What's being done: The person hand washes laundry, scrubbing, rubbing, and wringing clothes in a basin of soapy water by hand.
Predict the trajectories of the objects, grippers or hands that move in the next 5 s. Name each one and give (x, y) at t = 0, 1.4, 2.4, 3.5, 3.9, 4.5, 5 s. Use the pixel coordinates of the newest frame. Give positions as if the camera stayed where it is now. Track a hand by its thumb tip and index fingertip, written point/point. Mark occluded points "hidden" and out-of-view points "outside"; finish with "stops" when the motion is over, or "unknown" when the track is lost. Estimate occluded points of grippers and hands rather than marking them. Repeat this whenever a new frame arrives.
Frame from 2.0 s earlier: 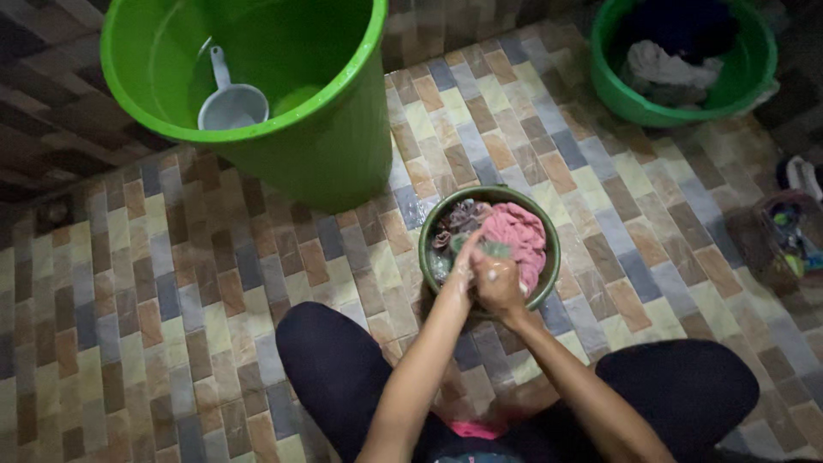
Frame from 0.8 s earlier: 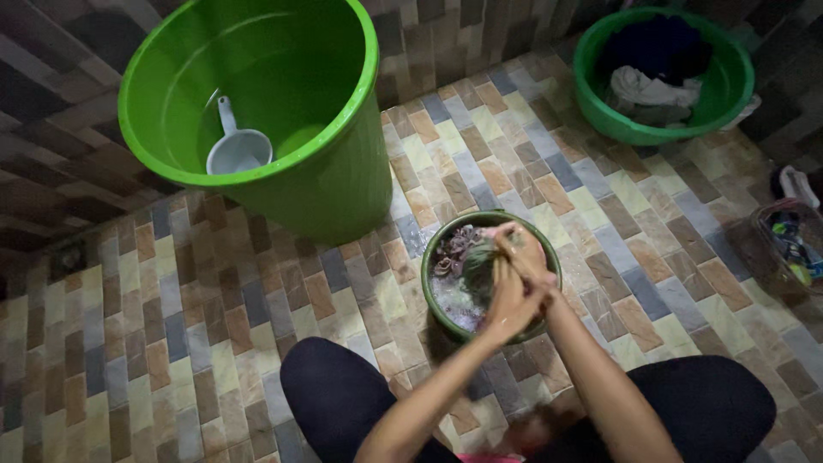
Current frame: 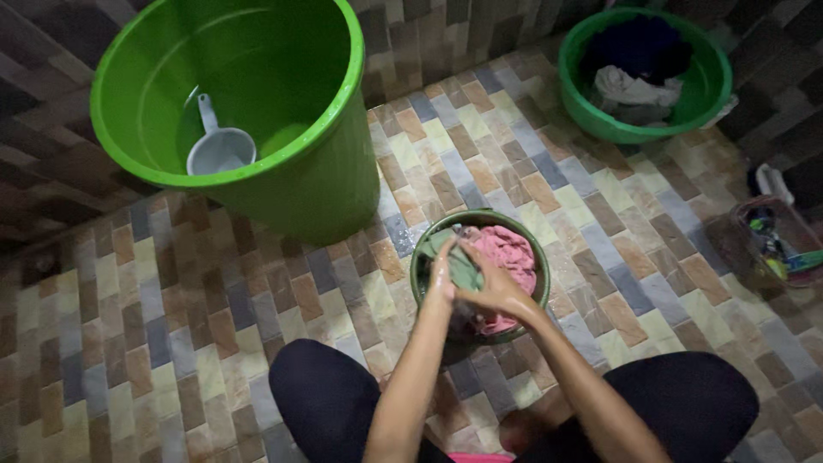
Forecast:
dark green underwear: (457, 261) (471, 261) (483, 259) (464, 284) (460, 283) (498, 268) (482, 285)
left hand: (454, 238)/(462, 237) (467, 237)/(476, 240) (533, 300)/(492, 267) (445, 255)/(462, 259) (423, 247)/(436, 244) (452, 260)/(448, 247) (475, 252)/(466, 238)
right hand: (451, 286)/(463, 241) (487, 243)/(484, 242) (505, 236)/(508, 246) (469, 268)/(469, 273) (474, 267)/(481, 264) (527, 239)/(510, 225) (503, 245)/(510, 250)

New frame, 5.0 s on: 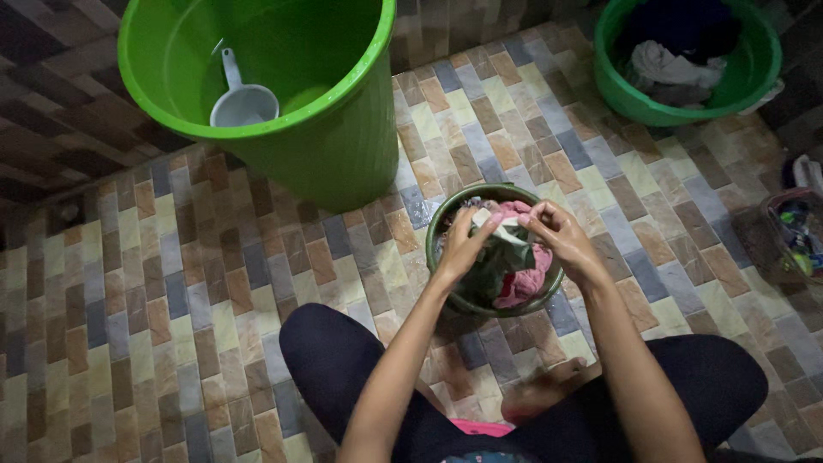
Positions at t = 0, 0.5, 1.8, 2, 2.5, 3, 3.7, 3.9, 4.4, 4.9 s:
dark green underwear: (498, 256) (486, 251) (506, 247) (504, 228) (498, 239) (472, 244) (484, 232) (485, 230) (484, 232) (489, 251)
left hand: (493, 223)/(485, 209) (474, 249)/(484, 228) (466, 236)/(480, 214) (497, 221)/(500, 192) (491, 219)/(503, 217) (476, 211)/(489, 213) (532, 237)/(506, 218) (501, 228)/(503, 227) (489, 207)/(497, 210) (486, 221)/(495, 226)
right hand: (523, 217)/(529, 223) (496, 260)/(493, 229) (556, 250)/(540, 217) (517, 226)/(518, 195) (479, 252)/(489, 258) (472, 255)/(482, 219) (514, 203)/(512, 188) (500, 207)/(502, 207) (498, 212)/(497, 210) (486, 244)/(489, 241)

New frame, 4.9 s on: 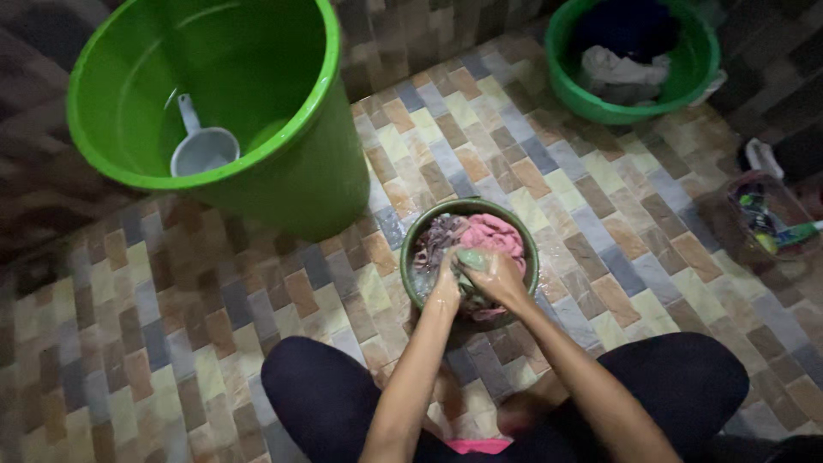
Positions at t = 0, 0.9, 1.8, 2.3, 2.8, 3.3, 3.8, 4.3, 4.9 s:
dark green underwear: (469, 269) (574, 234) (583, 236) stops
pale mint underwear: hidden (460, 269) (482, 217) (478, 241) (457, 259) (469, 272) (460, 291) (461, 307) (475, 250)
left hand: (461, 242)/(470, 246) (451, 280)/(441, 274) (445, 187)/(446, 184) (477, 252)/(463, 222) (445, 266)/(440, 248) (457, 262)/(447, 244) (449, 292)/(451, 272) (449, 294)/(449, 276) (429, 256)/(445, 222)
right hand: (459, 268)/(462, 264) (566, 228)/(576, 206) (523, 231)/(511, 202) (484, 248)/(495, 195) (472, 255)/(475, 232) (488, 259)/(487, 239) (470, 294)/(458, 274) (464, 295)/(463, 294) (528, 263)/(510, 214)

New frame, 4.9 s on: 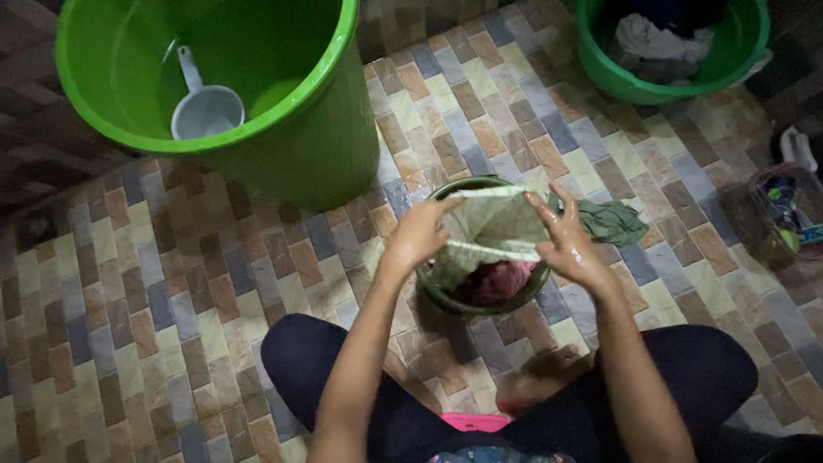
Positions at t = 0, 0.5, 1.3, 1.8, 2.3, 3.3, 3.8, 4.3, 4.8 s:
pale mint underwear: (490, 230) (473, 234) (454, 251) (473, 215) (477, 237) (463, 243) (468, 233) (446, 242) (492, 228)
left hand: (441, 232)/(462, 198) (476, 238)/(466, 241) (449, 214)/(464, 211) (516, 243)/(499, 249) (473, 218)/(487, 228) (502, 225)/(500, 228) (468, 219)/(485, 219) (439, 206)/(455, 214) (514, 257)/(499, 254)
right hand: (544, 247)/(530, 194) (487, 201)/(496, 204) (461, 277)/(463, 272) (511, 217)/(505, 202) (461, 261)/(463, 274) (497, 210)/(492, 192) (455, 265)/(456, 266) (443, 293)/(437, 276) (484, 255)/(493, 208)

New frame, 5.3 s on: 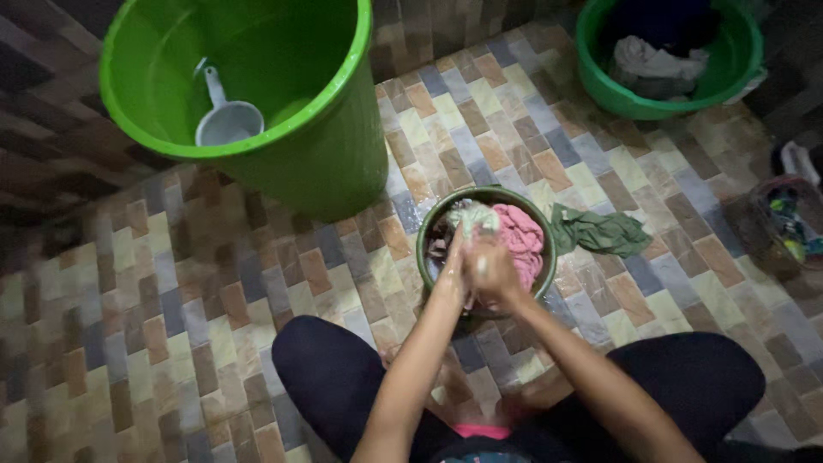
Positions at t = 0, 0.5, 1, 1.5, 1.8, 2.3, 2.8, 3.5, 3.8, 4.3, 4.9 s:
pale mint underwear: (477, 224) (458, 253) (449, 254) (461, 246) (469, 245) (478, 237) (484, 237) (454, 258) (469, 248) (486, 248) (467, 272)
left hand: (463, 216)/(482, 224) (446, 212)/(455, 224) (492, 239)/(485, 228) (463, 224)/(485, 234) (459, 223)/(478, 220) (453, 209)/(467, 220) (467, 248)/(486, 250) (447, 217)/(461, 228) (465, 229)/(480, 233) (466, 244)/(493, 249) (455, 226)/(468, 234)
right hand: (471, 249)/(471, 254) (451, 296)/(457, 282) (486, 235)/(476, 226) (472, 255)/(473, 274) (472, 241)/(491, 231) (496, 234)/(496, 232) (501, 204)/(492, 230) (454, 299)/(459, 274) (491, 244)/(494, 245) (494, 216)/(493, 235) (458, 296)/(476, 253)

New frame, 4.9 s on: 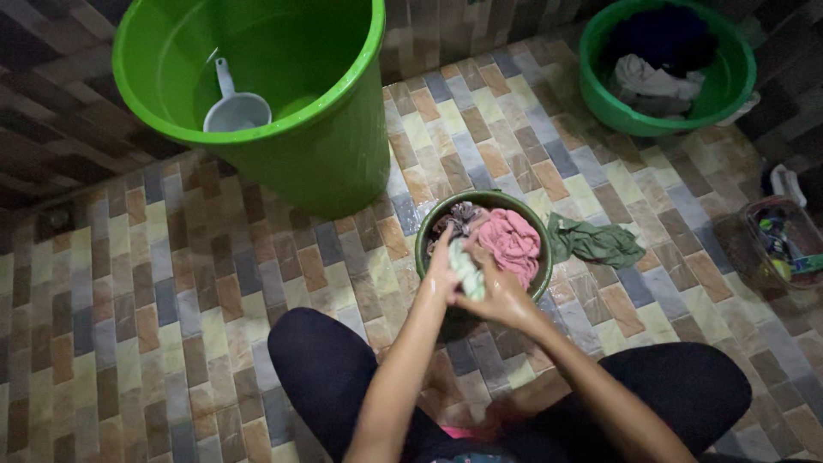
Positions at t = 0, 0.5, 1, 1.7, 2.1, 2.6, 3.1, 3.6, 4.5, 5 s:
pale mint underwear: (465, 268) (463, 244) (474, 262) (457, 255) (468, 232) (466, 256) (454, 276) (455, 230) (476, 248) (455, 244)
left hand: (455, 223)/(468, 231) (467, 237)/(478, 243) (460, 237)/(477, 244) (454, 221)/(469, 230) (490, 239)/(487, 250) (463, 235)/(482, 240) (446, 232)/(459, 242) (490, 242)/(484, 258) (467, 222)/(487, 225) (445, 229)/(458, 233)
right hand: (456, 289)/(476, 249) (494, 242)/(485, 230) (457, 247)/(456, 260) (454, 285)/(463, 280) (504, 245)/(480, 247) (463, 259)/(465, 274) (453, 292)/(456, 260) (496, 244)/(492, 230) (480, 245)/(493, 217) (475, 249)/(478, 244)

